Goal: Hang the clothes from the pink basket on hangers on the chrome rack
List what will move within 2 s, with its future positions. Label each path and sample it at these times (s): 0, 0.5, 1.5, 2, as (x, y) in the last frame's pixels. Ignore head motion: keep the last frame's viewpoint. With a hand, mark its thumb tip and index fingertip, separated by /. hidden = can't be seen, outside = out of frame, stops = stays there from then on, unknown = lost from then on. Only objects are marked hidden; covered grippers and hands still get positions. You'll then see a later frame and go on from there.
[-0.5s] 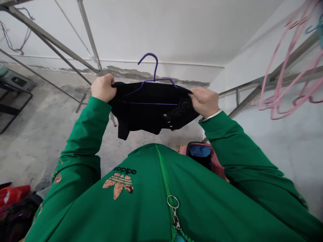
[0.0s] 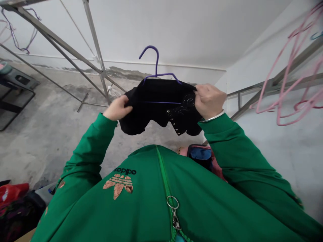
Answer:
black studded top: (159, 108) (160, 109) (164, 126) (102, 98)
purple hanger: (156, 78) (157, 84) (152, 92) (62, 37)
left hand: (129, 109)/(128, 106) (129, 100)/(129, 99) (121, 94)/(122, 94) (93, 110)/(91, 107)
right hand: (197, 91)/(192, 93) (199, 94)/(193, 95) (191, 124)/(178, 122) (95, 78)/(97, 77)

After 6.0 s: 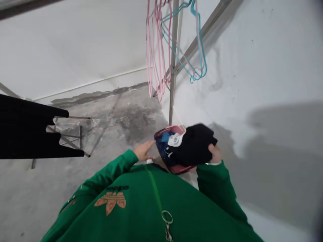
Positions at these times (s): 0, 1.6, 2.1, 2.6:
black blouse with white lace collar: (192, 145) (74, 139) (80, 139) (86, 139)
left hand: (155, 159)/(156, 144) (39, 136)/(37, 134) (73, 144)/(67, 131) (60, 127)/(62, 128)
right hand: (202, 142)/(195, 139) (66, 103)/(68, 109) unknown

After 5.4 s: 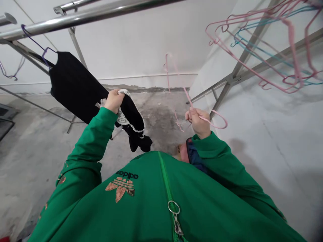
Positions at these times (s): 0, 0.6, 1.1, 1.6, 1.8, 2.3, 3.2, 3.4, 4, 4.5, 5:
black blouse with white lace collar: (132, 121) (139, 120) (159, 123) (153, 117) (146, 116) (149, 117) (148, 116) (149, 117) (153, 119) (159, 120) (161, 118)
pink hanger: (186, 104) (160, 124) (172, 106) (176, 93) (164, 86) (143, 95) (139, 97) (138, 98) (146, 99) (156, 94) (164, 91)
left hand: (124, 94)/(125, 94) (135, 103)/(138, 101) (147, 103)/(149, 102) (148, 93)/(148, 94) (139, 91)/(139, 92) (131, 99)/(132, 96) (131, 97)/(132, 94) (132, 97)/(134, 95) (134, 100)/(135, 93) (132, 103)/(132, 95) (134, 100)/(136, 98)
right hand: (191, 110)/(187, 122) (156, 119)/(160, 131) (163, 100)/(170, 105) (160, 114)/(164, 110) (166, 115)/(166, 113) (183, 105)/(186, 91) (187, 113)/(180, 108) (183, 108)/(180, 99) (175, 104)/(171, 103) (186, 100)/(181, 99) (195, 98)/(189, 95)

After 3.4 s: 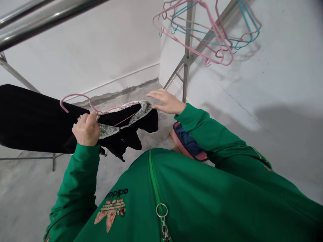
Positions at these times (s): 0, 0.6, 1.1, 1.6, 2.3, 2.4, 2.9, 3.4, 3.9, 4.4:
black blouse with white lace collar: (124, 128) (133, 126) (141, 123) (143, 119) (140, 122) (136, 121) (128, 122) (133, 115) (142, 124) (140, 122)
pink hanger: (103, 114) (114, 111) (121, 103) (126, 98) (121, 101) (116, 97) (113, 99) (108, 92) (111, 106) (80, 99)
left hand: (96, 116)/(98, 112) (101, 117)/(100, 109) (99, 121)/(97, 113) (99, 118)/(102, 115) (107, 114)/(109, 111) (101, 111)/(103, 110) (94, 111)/(95, 110) (92, 109)/(90, 106) (92, 114)/(92, 110) (77, 142)/(74, 136)
right hand: (151, 107)/(146, 99) (142, 106)/(139, 106) (150, 99)/(146, 99) (155, 95)/(150, 95) (154, 94)/(149, 94) (157, 93)/(153, 91) (159, 89)/(160, 90) (156, 89)/(155, 89) (153, 112)/(151, 112) (120, 108)/(120, 106)

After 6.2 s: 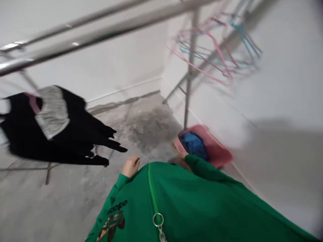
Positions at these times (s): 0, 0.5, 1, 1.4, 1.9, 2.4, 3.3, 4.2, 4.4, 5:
blue ruffled garment: (193, 145) (193, 145) (193, 137) (206, 138) (206, 127) (161, 96) (134, 126) (132, 132) (134, 135) (152, 136)
left hand: (139, 159)/(141, 160) (177, 157)/(174, 159) (170, 161)/(170, 163) (195, 151)/(193, 144) unknown

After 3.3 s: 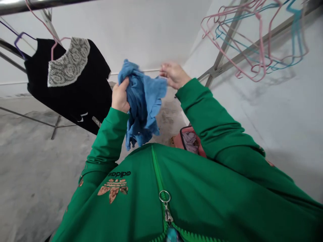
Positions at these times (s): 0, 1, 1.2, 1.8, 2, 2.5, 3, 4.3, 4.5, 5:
blue ruffled garment: (141, 101) (137, 108) (138, 111) (155, 115) (157, 115) (161, 119) (161, 115) (133, 111) (134, 110) (148, 113)
pink hanger: hidden hidden hidden hidden hidden hidden hidden (191, 112) (182, 121) (168, 116)
left hand: (126, 78)/(128, 79) (129, 85)/(138, 87) (122, 87)/(127, 87) (120, 115)/(116, 97) (120, 113)/(122, 103) (136, 106)/(132, 109) (138, 89)/(137, 92) (128, 88)/(125, 83) (127, 86)/(126, 80) (160, 103)/(164, 95)
right hand: (163, 67)/(161, 67) (152, 120)/(151, 116) (164, 110)/(159, 108) (174, 79)/(170, 87) (172, 85)/(174, 89) (185, 92)/(185, 92) (198, 90)/(199, 86) (195, 116)/(191, 112) (191, 122)/(185, 122) (166, 108)/(162, 112)

